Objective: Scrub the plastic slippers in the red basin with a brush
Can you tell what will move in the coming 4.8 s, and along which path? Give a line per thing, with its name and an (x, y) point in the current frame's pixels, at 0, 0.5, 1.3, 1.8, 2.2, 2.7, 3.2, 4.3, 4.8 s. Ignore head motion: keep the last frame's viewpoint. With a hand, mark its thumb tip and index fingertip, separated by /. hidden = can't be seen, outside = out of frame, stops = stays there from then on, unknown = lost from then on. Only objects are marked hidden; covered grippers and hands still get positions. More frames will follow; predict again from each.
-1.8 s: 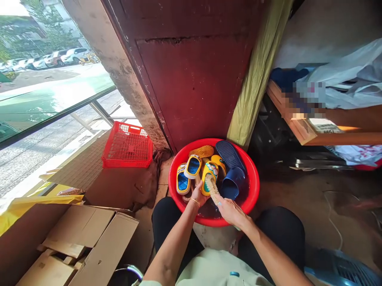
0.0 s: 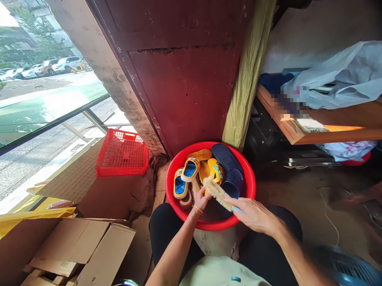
scrub brush with light blue handle: (224, 199) (224, 179) (222, 205) (231, 199) (236, 180) (232, 196) (232, 200) (228, 200) (229, 201)
yellow slipper with green cartoon: (214, 176) (212, 182) (214, 186) (214, 188) (223, 190) (217, 197) (210, 207) stops
yellow slipper with green cartoon: (213, 163) (213, 163) (213, 163) (213, 163) (213, 163) (213, 163) (216, 165) (215, 157) (208, 174)
left hand: (214, 193)/(211, 185) (215, 196)/(211, 185) (209, 188)/(211, 188) (209, 189)/(210, 187) (217, 200)/(217, 189) (214, 194)/(214, 187) (215, 174)/(211, 167) (208, 161)/(207, 158) (199, 172)/(199, 172)
right hand: (235, 211)/(223, 198) (229, 190)/(223, 181) (226, 216)/(219, 209) (236, 208)/(227, 198) (235, 186)/(233, 176) (237, 208)/(229, 194) (237, 210)/(229, 200) (235, 212)/(227, 200) (233, 210)/(227, 197)

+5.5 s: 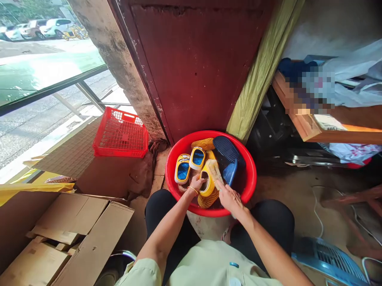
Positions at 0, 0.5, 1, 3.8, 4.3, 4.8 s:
scrub brush with light blue handle: (220, 181) (221, 179) (221, 176) (221, 191) (224, 195) (223, 186)
yellow slipper with green cartoon: (208, 177) (209, 170) (211, 167) (210, 173) hidden hidden
left hand: (207, 179)/(207, 177) (206, 182)/(206, 168) (211, 185)/(202, 166) (208, 174)/(207, 171) unknown
right hand: (222, 191)/(217, 179) (223, 190)/(218, 179) (224, 187)/(218, 177) (213, 184)/(211, 185) (227, 200)/(220, 199) (228, 194)/(225, 195)

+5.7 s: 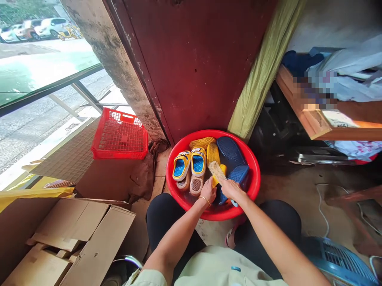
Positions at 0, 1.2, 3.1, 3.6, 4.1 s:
scrub brush with light blue handle: (221, 178) (226, 184) (234, 189) (222, 175) (229, 169)
yellow sandal with blue insole: (198, 161) (208, 173) (212, 161) (206, 173) (211, 176)
left hand: (219, 188)/(216, 179) (201, 175)/(196, 168) (214, 180)/(208, 166) (207, 172)/(205, 168) (211, 174)/(212, 171)
right hand: (225, 188)/(219, 180) (225, 186)/(223, 178) (236, 198)/(229, 187) (221, 176)/(219, 170) (228, 177)/(224, 168)

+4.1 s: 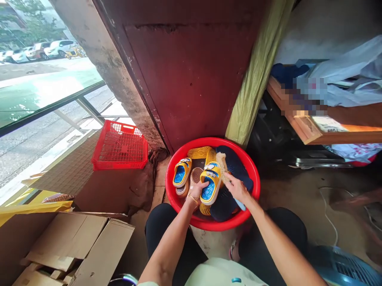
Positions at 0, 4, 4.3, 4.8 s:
scrub brush with light blue handle: (228, 176) (232, 168) (205, 188) (215, 171)
yellow sandal with blue insole: (210, 184) (227, 173) stops
left hand: (210, 182)/(211, 178) (195, 171)/(196, 174) (188, 174)/(192, 177) (185, 173)/(188, 178)
right hand: (227, 184)/(223, 175) (236, 175)/(233, 167) (213, 194)/(207, 184) (217, 179)/(215, 170)

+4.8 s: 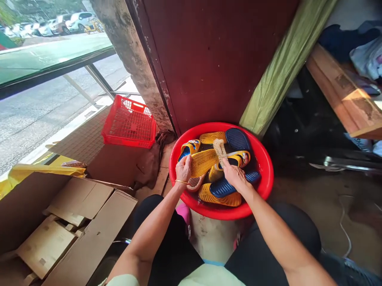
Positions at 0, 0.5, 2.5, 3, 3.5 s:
scrub brush with light blue handle: (224, 159) (223, 164) (224, 180) (224, 185) (235, 188)
yellow slipper with green cartoon: (203, 162) hidden hidden (207, 156) hidden
right hand: (225, 167)/(224, 158) (225, 176)/(222, 166) (224, 185)/(219, 172) (223, 186)/(214, 175) (224, 176)/(218, 169)

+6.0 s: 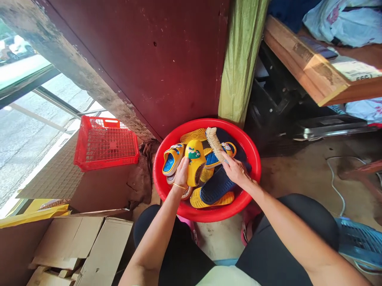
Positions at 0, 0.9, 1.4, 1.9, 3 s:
scrub brush with light blue handle: (219, 153) (233, 144) (206, 160) (205, 156) (208, 160)
yellow slipper with green cartoon: (195, 161) (212, 178) stops
beige clog: (186, 192) (186, 192) (190, 166) (187, 171) (189, 175)
left hand: (189, 159)/(191, 154) (211, 169)/(211, 168) (199, 178)/(196, 163) (184, 169)/(182, 160) (188, 169)/(188, 165)
right hand: (225, 163)/(221, 152) (230, 154)/(233, 142) (213, 171)/(208, 158) (208, 166)/(205, 156) (219, 168)/(211, 158)

